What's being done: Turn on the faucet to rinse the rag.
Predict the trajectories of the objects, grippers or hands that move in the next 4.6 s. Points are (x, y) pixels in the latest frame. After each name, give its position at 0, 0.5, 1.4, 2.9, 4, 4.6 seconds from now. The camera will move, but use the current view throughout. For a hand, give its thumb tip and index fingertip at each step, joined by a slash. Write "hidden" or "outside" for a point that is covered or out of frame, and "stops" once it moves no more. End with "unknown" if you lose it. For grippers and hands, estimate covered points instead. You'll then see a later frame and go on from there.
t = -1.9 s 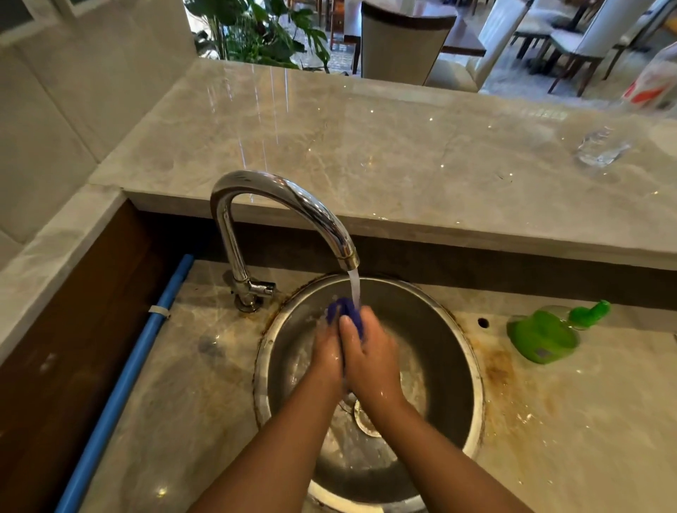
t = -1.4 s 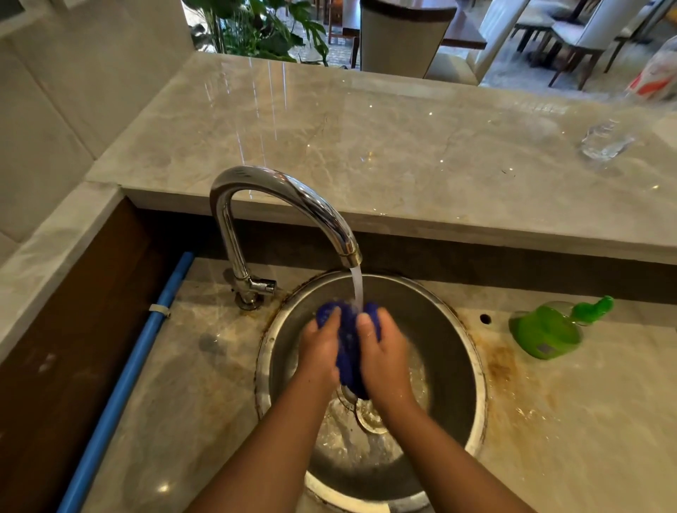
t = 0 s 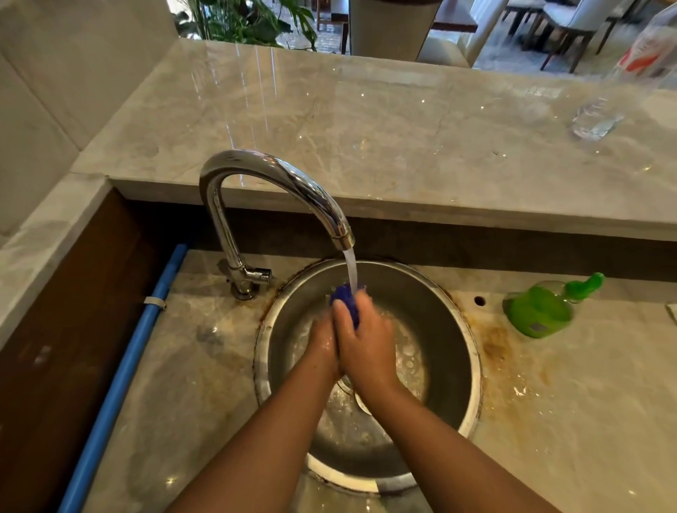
blue rag: (347, 304) (344, 320) (351, 322) (359, 320) (347, 269) (352, 288)
left hand: (350, 296)/(362, 305) (338, 289)/(343, 289) (346, 299)/(359, 300) (356, 313)/(353, 305) (339, 278)/(362, 289) (346, 285)/(365, 298)
right hand: (338, 300)/(336, 308) (353, 292)/(349, 297) (356, 277)/(356, 290) (378, 271)/(374, 280) (339, 267)/(340, 284) (339, 277)/(339, 297)

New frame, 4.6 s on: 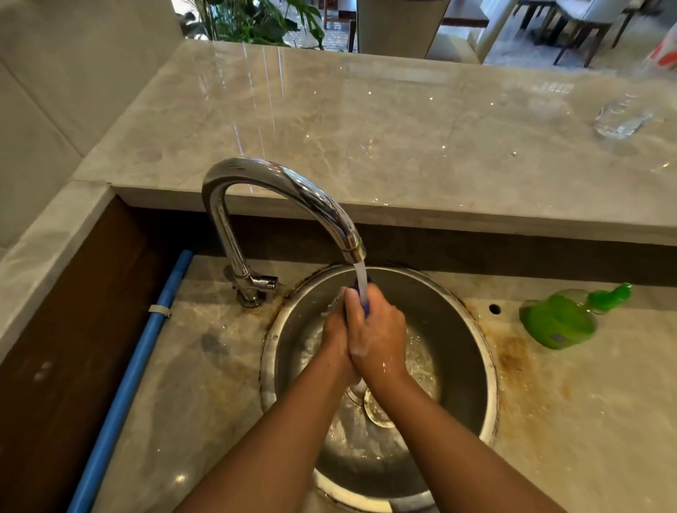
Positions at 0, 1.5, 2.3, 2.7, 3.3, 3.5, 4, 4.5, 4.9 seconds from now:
blue rag: (362, 298) (369, 336) (358, 340) (371, 340) (367, 348) (360, 332) (368, 341) (363, 351) (361, 336)
left hand: (355, 294)/(375, 308) (358, 306)/(368, 314) (337, 296)/(350, 305) (371, 303)/(374, 299) (363, 313)/(372, 312) (348, 293)/(344, 293) (370, 312)/(368, 309) (367, 308)/(374, 318) (339, 315)/(325, 313)
right hand: (348, 287)/(348, 307) (383, 308)/(385, 297) (369, 300)/(365, 312) (385, 294)/(380, 305) (375, 282)/(372, 298) (385, 286)/(377, 298) (386, 289)/(381, 303) (373, 293)/(372, 305) (380, 286)/(376, 295)

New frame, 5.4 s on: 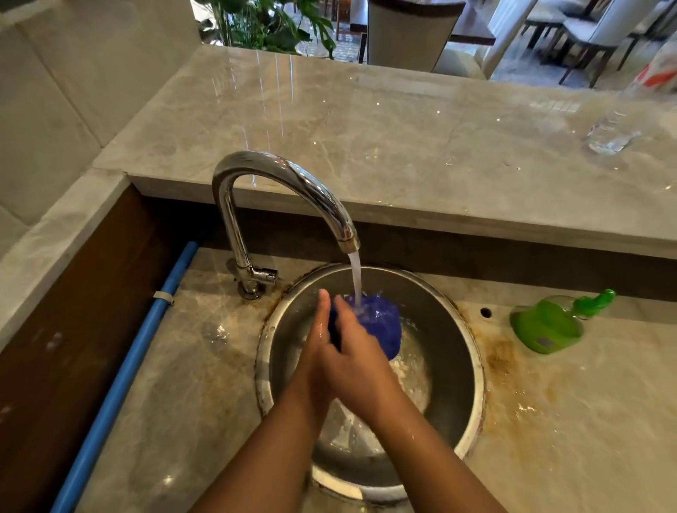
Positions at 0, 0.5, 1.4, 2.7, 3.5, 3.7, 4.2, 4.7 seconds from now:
blue rag: (374, 326) (361, 341) (358, 346) (342, 330) (350, 333) (349, 324) (354, 329) (345, 326)
left hand: (341, 319)/(354, 310) (363, 322)/(369, 312) (355, 330)/(353, 326) (335, 301)/(352, 308) (345, 309)/(360, 311) (334, 300)/(345, 304) (338, 304)/(347, 305) (324, 281)/(322, 294)
right hand: (320, 328)/(335, 285) (380, 307)/(388, 305) (379, 303)/(367, 315) (350, 301)/(352, 311) (363, 284)/(365, 295) (377, 277)/(373, 292) (373, 278)/(373, 293) (379, 287)/(366, 301)

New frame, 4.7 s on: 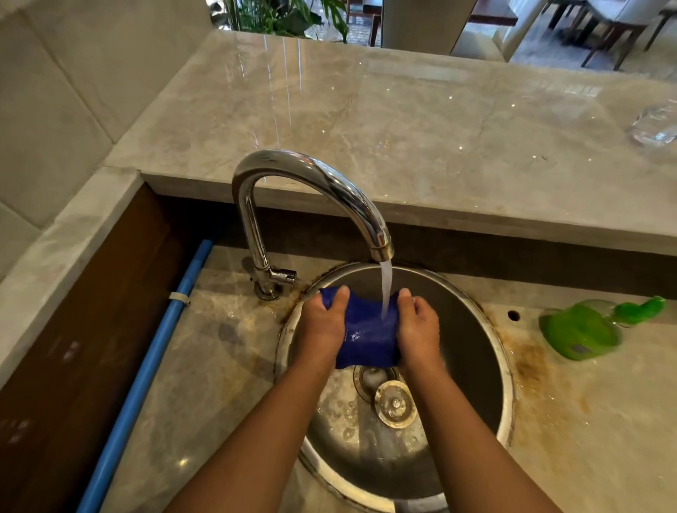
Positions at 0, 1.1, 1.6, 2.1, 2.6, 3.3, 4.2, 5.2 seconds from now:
blue rag: (367, 331) (381, 327) (379, 333) (376, 326) (378, 311) (373, 346) (388, 303) (384, 329)
left hand: (345, 283)/(344, 297) (361, 308)/(365, 309) (370, 316)/(365, 307) (365, 293)/(374, 304) (370, 304)/(386, 315) (367, 327)/(358, 321) (375, 302)/(393, 310) (377, 310)/(366, 299)
right hand: (404, 290)/(389, 304) (404, 294)/(398, 284) (399, 307)/(396, 299) (378, 296)/(385, 296) (377, 304)/(374, 318) (390, 321)/(382, 315) (377, 295)/(378, 308) (403, 294)/(396, 287)

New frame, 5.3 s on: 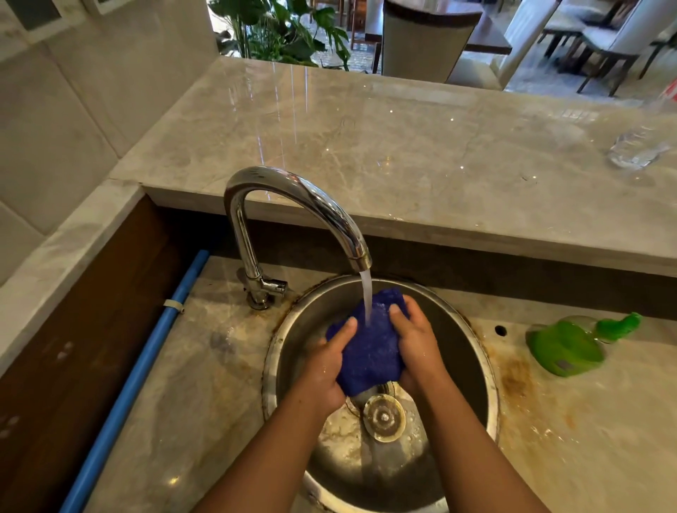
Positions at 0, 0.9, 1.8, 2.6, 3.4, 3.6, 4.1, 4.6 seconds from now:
blue rag: (371, 344) (367, 352) (365, 347) (357, 320) (370, 336) (362, 333) (367, 340) (369, 345)
left hand: (359, 324)/(361, 324) (347, 321)/(348, 323) (355, 319)/(351, 305) (352, 305)/(366, 319) (362, 311)/(360, 305) (348, 302)/(345, 297) (352, 306)/(344, 305) (367, 318)/(366, 309)
right hand: (388, 307)/(381, 296) (398, 315)/(392, 320) (390, 313)/(379, 312) (360, 309)/(358, 325) (388, 294)/(385, 297) (386, 298)/(377, 294) (397, 310)/(391, 312) (387, 305)/(384, 312)

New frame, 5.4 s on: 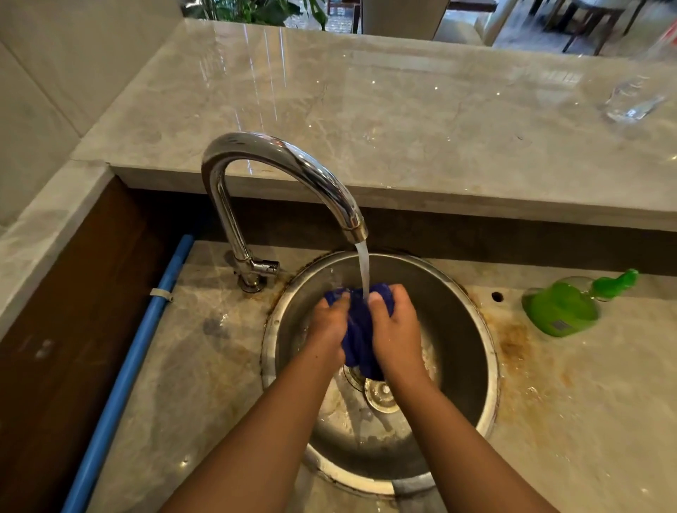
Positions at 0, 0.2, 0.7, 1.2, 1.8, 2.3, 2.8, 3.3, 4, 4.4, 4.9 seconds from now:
blue rag: (359, 330) (361, 326) (352, 312) (361, 334) (352, 319) (360, 326) (369, 319) (364, 324) (369, 317) (380, 316) (355, 312)
left hand: (349, 295)/(348, 297) (363, 308)/(373, 306) (357, 297)/(372, 301) (355, 299)/(362, 303) (349, 305)/(362, 309) (348, 288)/(349, 289) (355, 280)/(352, 281) (363, 293)/(359, 287) (353, 289)/(349, 290) (351, 290)/(358, 293) (362, 294)/(362, 291)
right hand: (376, 292)/(370, 299) (373, 289)/(368, 298) (361, 286)/(357, 296) (370, 298)/(364, 305) (360, 302)/(351, 304) (380, 291)/(371, 296) (393, 282)/(384, 289) (380, 286)/(372, 293) (398, 277)/(391, 277) (373, 272)/(369, 277) (390, 315)/(369, 305)

